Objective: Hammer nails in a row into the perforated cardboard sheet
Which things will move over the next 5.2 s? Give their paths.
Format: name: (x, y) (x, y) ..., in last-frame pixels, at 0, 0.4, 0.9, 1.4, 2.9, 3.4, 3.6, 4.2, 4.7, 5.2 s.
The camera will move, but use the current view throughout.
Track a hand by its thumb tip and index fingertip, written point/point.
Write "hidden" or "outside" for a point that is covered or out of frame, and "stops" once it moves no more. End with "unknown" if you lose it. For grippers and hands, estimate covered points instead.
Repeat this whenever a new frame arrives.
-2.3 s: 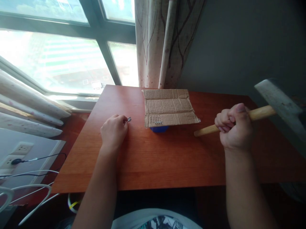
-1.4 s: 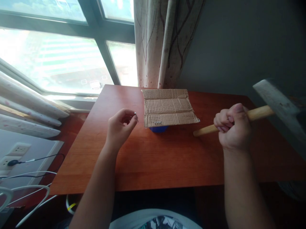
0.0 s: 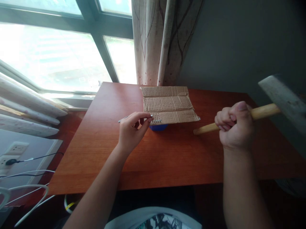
hammer with wooden handle: (264, 111) (265, 112) (265, 112) (265, 112) (202, 113) (178, 106) (174, 107) (169, 110) (174, 106) (172, 109)
right hand: (238, 103)/(237, 122) (238, 103)/(237, 122) (238, 103)/(237, 122) (239, 103)/(238, 123) (190, 116)/(197, 120) (172, 111)/(185, 119) (170, 112)/(182, 120) (168, 115)/(178, 122) (169, 112)/(182, 120) (169, 115)/(180, 122)

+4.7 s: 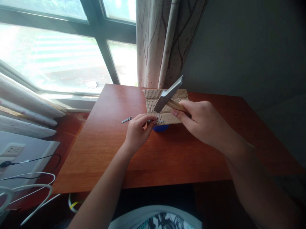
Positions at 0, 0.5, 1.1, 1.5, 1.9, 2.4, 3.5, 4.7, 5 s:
hammer with wooden handle: (178, 107) (176, 110) (174, 112) (174, 112) (174, 112) (173, 113) (175, 111) (171, 116) (171, 115)
right hand: (174, 113)/(185, 120) (173, 115)/(183, 122) (174, 117)/(182, 123) (174, 117)/(182, 123) (174, 117)/(182, 123) (172, 117)/(182, 124) (173, 116)/(181, 123) (171, 120)/(179, 126) (171, 119)/(178, 126)

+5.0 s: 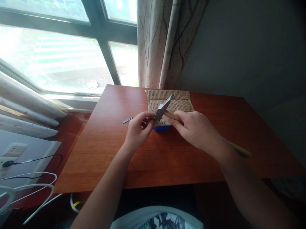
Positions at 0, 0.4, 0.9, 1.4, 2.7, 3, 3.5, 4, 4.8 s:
hammer with wooden handle: (172, 116) (172, 116) (170, 118) (232, 92) (224, 96) (225, 95) (221, 97) (196, 111) (188, 115)
left hand: (153, 122)/(155, 118) (153, 122)/(155, 118) (153, 123)/(156, 120) (149, 117)/(148, 114) (153, 118)/(151, 120) (152, 117)/(150, 122) (154, 126)/(159, 122) stops
right hand: (172, 120)/(179, 126) (171, 120)/(180, 127) (170, 122)/(178, 128) (214, 93)/(213, 100) (211, 94)/(210, 103) (212, 93)/(210, 102) (209, 95)/(208, 105) (185, 111)/(186, 114) (178, 117)/(180, 119)

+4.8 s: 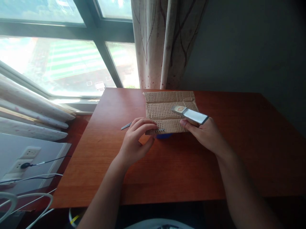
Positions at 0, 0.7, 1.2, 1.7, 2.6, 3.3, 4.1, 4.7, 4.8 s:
hammer with wooden handle: (192, 122) (247, 109) (260, 108) (260, 111) (256, 113) (254, 114) stops
small metal nail: hidden (130, 125) (132, 125) (147, 126) (152, 128) stops
left hand: (154, 135)/(159, 129) (128, 127)/(129, 128) (130, 128)/(131, 127) (147, 129)/(148, 127) (151, 130)/(152, 129) stops
right hand: (181, 124)/(183, 126) (227, 109)/(225, 117) (236, 107)/(232, 117) (236, 109)/(233, 120) (233, 111)/(233, 123) (231, 113)/(229, 122) (228, 114)/(225, 123) stops

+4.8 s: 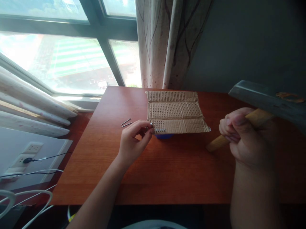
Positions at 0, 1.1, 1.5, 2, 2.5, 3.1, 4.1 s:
hammer with wooden handle: (259, 117) (222, 121) (186, 123) (174, 120) stops
right hand: (234, 116)/(230, 126) (201, 124)/(204, 129) (178, 130)/(184, 136) (168, 125)/(179, 134) (167, 126)/(179, 136) (171, 126)/(180, 135) (170, 125)/(180, 135)

